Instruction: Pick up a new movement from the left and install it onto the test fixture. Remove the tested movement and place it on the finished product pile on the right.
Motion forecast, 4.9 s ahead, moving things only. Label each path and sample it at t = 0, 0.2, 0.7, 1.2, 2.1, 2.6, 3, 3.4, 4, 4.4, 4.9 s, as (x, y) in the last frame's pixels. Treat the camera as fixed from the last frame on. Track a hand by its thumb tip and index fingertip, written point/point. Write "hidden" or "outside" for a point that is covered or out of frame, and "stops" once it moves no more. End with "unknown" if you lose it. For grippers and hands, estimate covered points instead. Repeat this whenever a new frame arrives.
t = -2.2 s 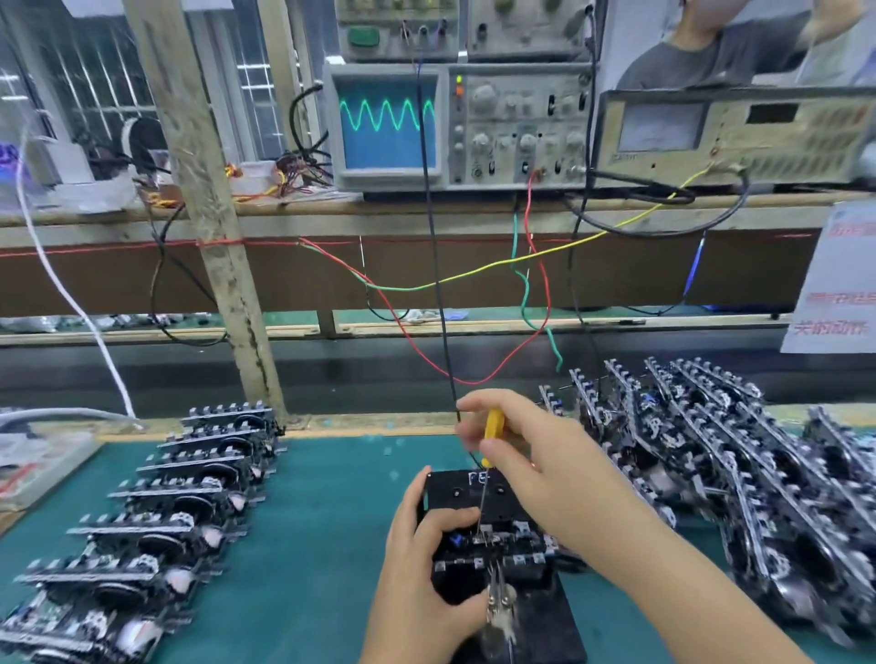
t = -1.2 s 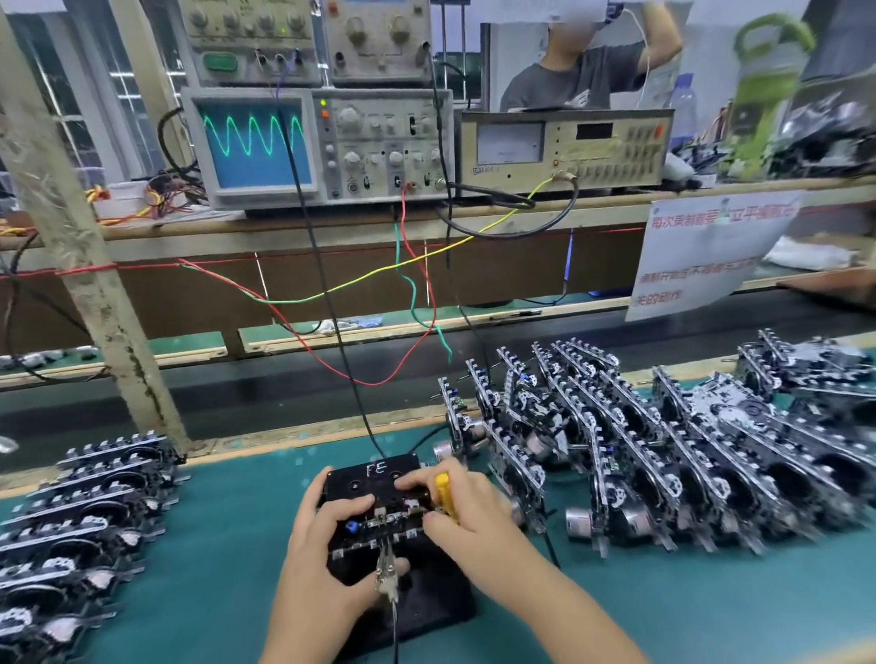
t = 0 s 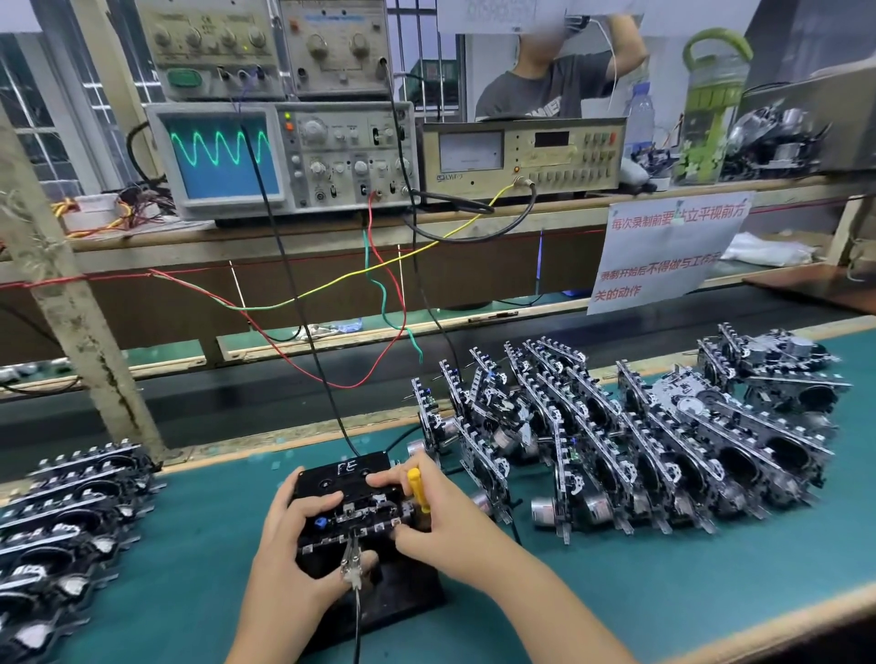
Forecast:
yellow-handled screwdriver: (419, 493) (419, 493) (418, 501) (476, 456) (404, 472) (408, 465) (404, 471) (412, 470) (485, 464) (481, 484) (413, 489)
cassette tape movement with black test cassette: (350, 507) (351, 505) (350, 504) (375, 505) (265, 526) (261, 520) (262, 523) (269, 518) (368, 485) (376, 502) (346, 505)
metal clip probe with black cable: (352, 565) (351, 564) (351, 563) (364, 635) stops
left hand: (377, 568)/(351, 503) (385, 575)/(348, 500) (371, 568)/(350, 500) (403, 550)/(395, 437) (250, 491)/(295, 460) (252, 503)/(262, 434) (253, 509)/(260, 440) (279, 503)/(265, 435) (402, 518)/(380, 415) (399, 539)/(382, 435) (356, 600)/(341, 495)
right hand: (400, 524)/(407, 497) (401, 526)/(408, 496) (392, 516)/(381, 490) (446, 459)/(460, 466) (417, 466)/(405, 471) (420, 456)/(414, 466) (416, 459)/(416, 472) (423, 457)/(425, 475) (490, 430)/(486, 446) (467, 445)/(456, 471) (398, 495)/(375, 487)

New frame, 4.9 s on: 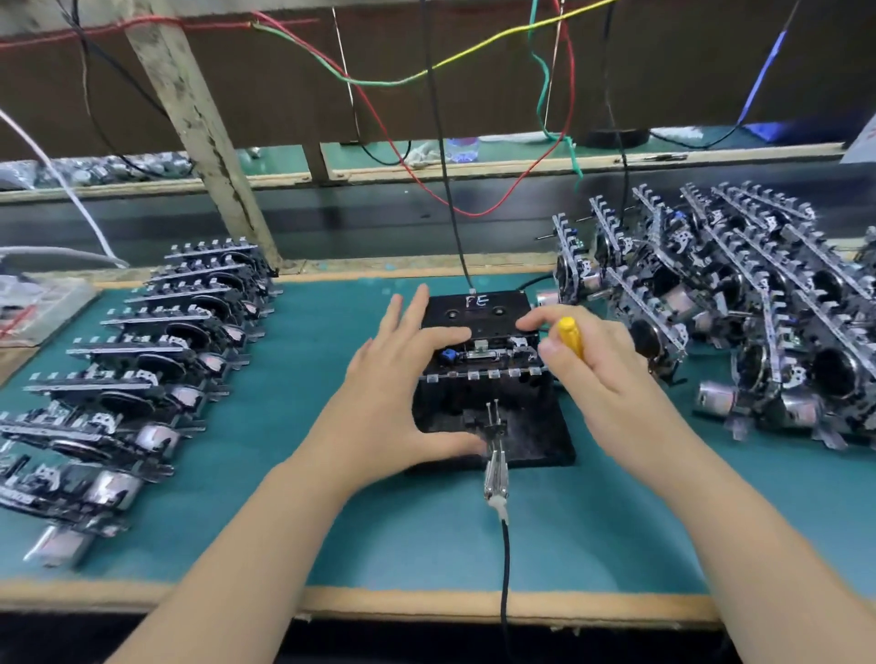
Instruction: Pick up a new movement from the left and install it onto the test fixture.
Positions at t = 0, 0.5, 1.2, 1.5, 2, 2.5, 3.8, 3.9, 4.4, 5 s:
yellow-handled screwdriver: (571, 340) (576, 354) (554, 308) (541, 295) (554, 299) (558, 309) (570, 357) stops
metal clip probe with black cable: (495, 474) (490, 405) (498, 477) (498, 477) (498, 477) (491, 409) (489, 406) (491, 407) (496, 410) (503, 412)
left hand: (487, 442)/(474, 330) (500, 412)/(475, 342) (430, 395)/(417, 274) (431, 393)/(422, 282) (464, 432)/(472, 330) (504, 412)/(480, 348) (506, 409)/(476, 341) stops
right hand: (551, 343)/(518, 329) (533, 375)/(520, 330) (530, 386)/(540, 323) (530, 387)/(534, 313) (529, 386)/(546, 322) (529, 386)/(528, 313) (526, 368)/(516, 319) (524, 367)/(516, 319) (522, 376)/(514, 319) (520, 374)/(514, 318)

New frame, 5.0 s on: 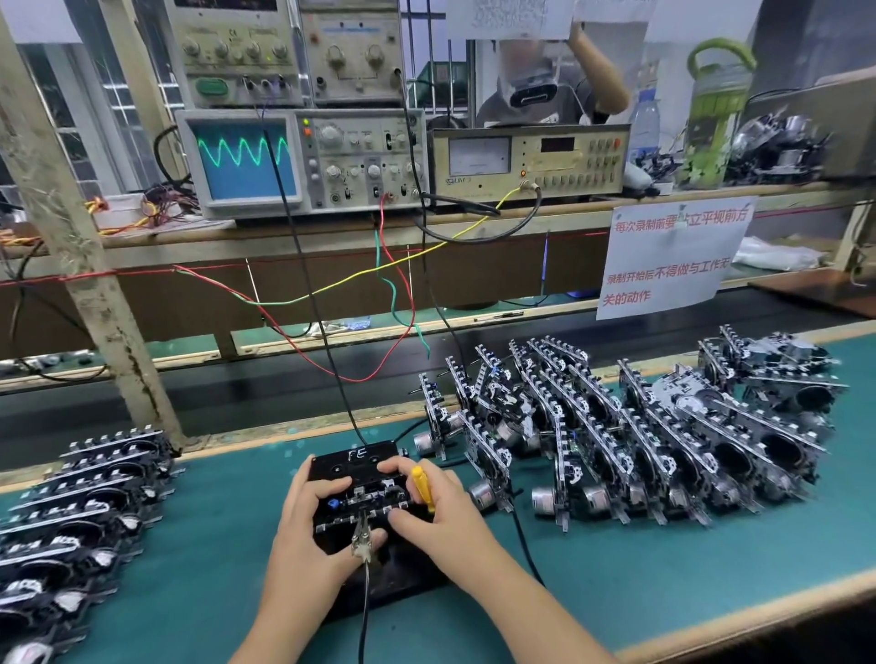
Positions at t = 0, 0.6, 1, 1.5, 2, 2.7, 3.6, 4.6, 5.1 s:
yellow-handled screwdriver: (423, 490) (423, 488) (451, 465) (472, 474) (410, 458) (423, 479) (405, 467) stops
cassette tape movement with black test cassette: (360, 491) (360, 492) (363, 486) (379, 483) (268, 447) (248, 559) (261, 524) (267, 521) (270, 518)
metal clip probe with black cable: (361, 541) (363, 538) (362, 538) (331, 615) stops
left hand: (385, 541)/(356, 486) (385, 543)/(359, 487) (361, 544)/(358, 482) (406, 515)/(403, 431) (299, 449)/(270, 399) (235, 515)/(271, 497) (213, 486)/(291, 462) (262, 489)/(263, 440) (269, 503)/(266, 442)
right hand: (390, 509)/(380, 463) (392, 508)/(383, 462) (432, 467)/(426, 481) (472, 474)/(472, 476) (412, 456)/(409, 461) (431, 478)/(421, 473) (412, 455)/(410, 474) (413, 456)/(416, 465) (417, 453)/(423, 469)

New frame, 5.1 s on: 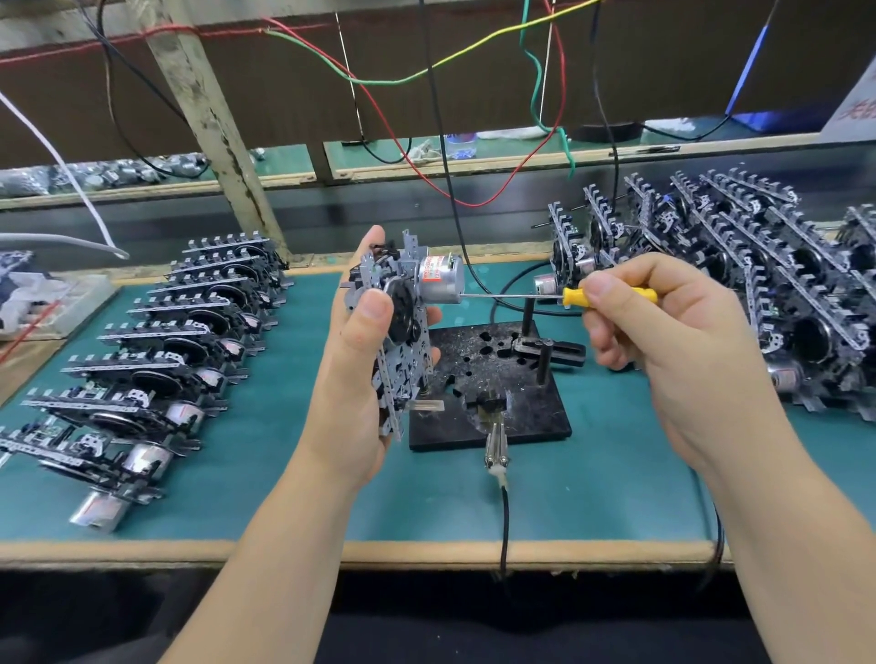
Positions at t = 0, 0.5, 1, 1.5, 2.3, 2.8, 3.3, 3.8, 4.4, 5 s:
yellow-handled screwdriver: (571, 297) (638, 277) (666, 320) (567, 281) (570, 324) (564, 319) (561, 319) (551, 316) stops
cassette tape movement with black test cassette: (401, 326) (415, 268) (505, 329) (505, 325) (482, 324) stops
metal clip probe with black cable: (497, 449) (497, 449) (497, 449) (497, 449) (490, 380) (494, 369) stops
left hand: (412, 299)/(388, 243) (460, 291)/(411, 200) (537, 364)/(524, 265) (538, 369)/(521, 258) (497, 386)/(475, 325) (504, 381)/(482, 313) (503, 382)/(477, 311) (499, 382)/(488, 314) (508, 384)/(486, 314) (509, 382)/(487, 318)
right hand: (586, 278)/(596, 298) (648, 259)/(656, 270) (671, 276)/(652, 293) (544, 353)/(549, 306) (526, 359)/(516, 322) (543, 351)/(516, 311) (514, 354)/(512, 308) (517, 349)/(520, 312) (516, 342)/(519, 313) (521, 340)/(519, 312)

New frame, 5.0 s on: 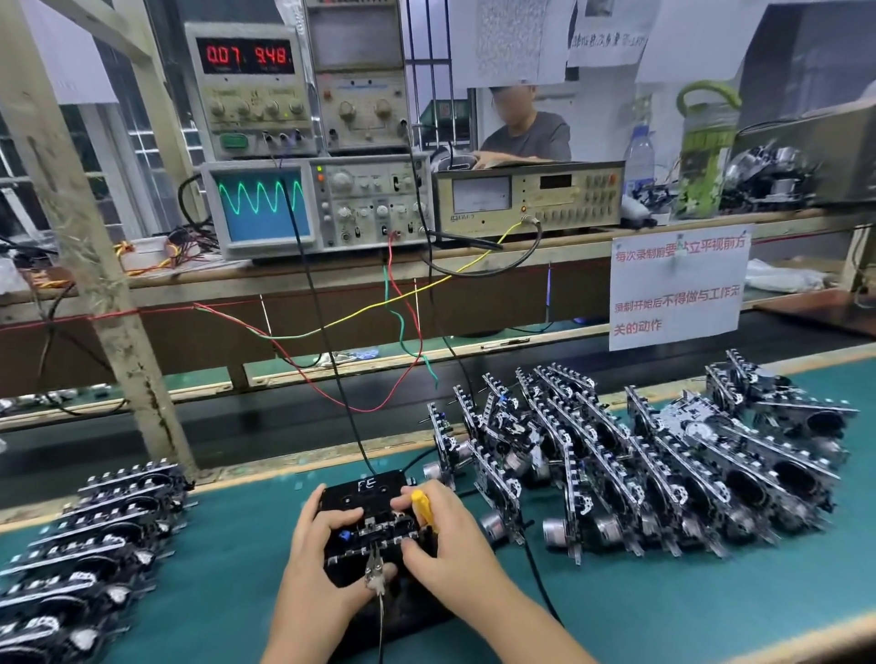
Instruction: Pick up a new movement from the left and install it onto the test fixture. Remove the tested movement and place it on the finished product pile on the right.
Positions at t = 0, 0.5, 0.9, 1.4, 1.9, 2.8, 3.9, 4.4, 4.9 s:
yellow-handled screwdriver: (422, 509) (423, 509) (425, 509) (462, 494) (474, 468) (438, 479) stops
cassette tape movement with black test cassette: (368, 522) (368, 522) (369, 519) (373, 517) (384, 502) (316, 528) (329, 525) (325, 521) (321, 517)
metal clip probe with black cable: (375, 574) (375, 572) (375, 571) (377, 573) (386, 639) stops
left hand: (399, 577)/(374, 519) (399, 579)/(372, 515) (394, 578)/(368, 515) (374, 564)/(370, 515) (413, 529)/(410, 443) (277, 485)/(345, 476) (316, 501)/(336, 460) (315, 505)/(320, 449) (331, 502)/(315, 448)
right hand: (403, 534)/(399, 509) (405, 534)/(398, 507) (401, 531)/(399, 513) (442, 499)/(446, 518) (472, 458)/(474, 467) (438, 466)/(436, 475) (446, 466)/(448, 480) (449, 456)/(449, 474) (450, 455)/(455, 479)

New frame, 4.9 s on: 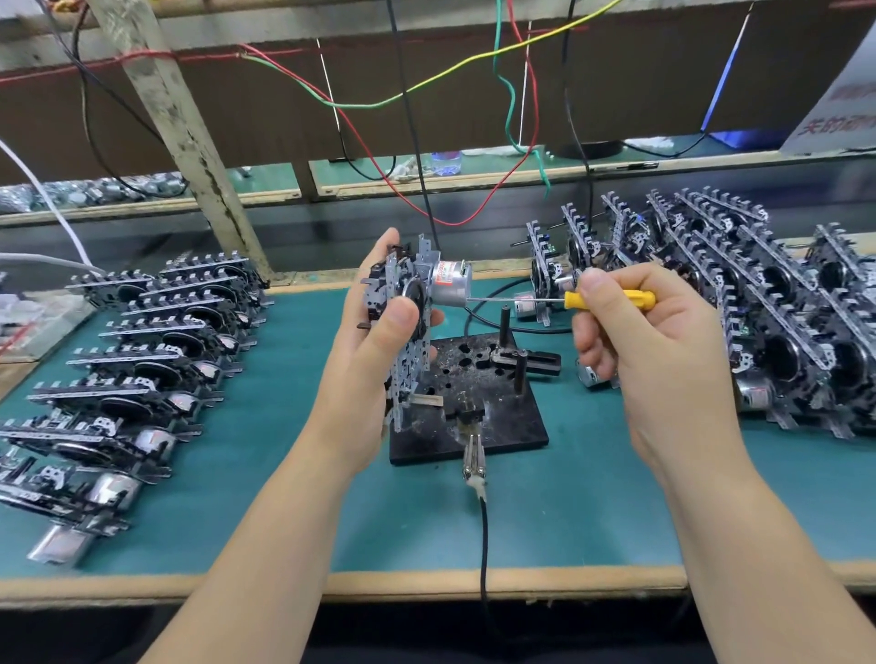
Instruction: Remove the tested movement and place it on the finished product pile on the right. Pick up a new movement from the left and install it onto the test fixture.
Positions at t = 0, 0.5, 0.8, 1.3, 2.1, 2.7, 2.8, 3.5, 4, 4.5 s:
yellow-handled screwdriver: (572, 300) (646, 296) (607, 312) (540, 325) (531, 343) (527, 302) (521, 294) (525, 293) (548, 320) (544, 336)
cassette tape movement with black test cassette: (409, 323) (478, 333) (479, 341) (457, 338) stops
metal clip probe with black cable: (474, 463) (474, 463) (474, 463) (474, 463) (467, 392) (478, 460) (478, 460) (478, 460) (472, 398) (469, 396)
left hand: (428, 302)/(399, 241) (515, 370)/(497, 265) (507, 377)/(496, 276) (456, 404)/(457, 330) (481, 396)/(461, 339) (423, 396)/(397, 283) (416, 388)/(396, 281) (451, 424)/(447, 314) (480, 403)/(464, 341) (481, 399)/(457, 328)
right hand: (589, 271)/(591, 302) (644, 279)/(656, 286) (610, 286)/(604, 295) (520, 330)/(491, 321) (501, 367)/(490, 321) (510, 378)/(506, 311) (508, 370)/(509, 305) (506, 374)/(524, 313) (509, 377)/(499, 309) (490, 378)/(491, 321)

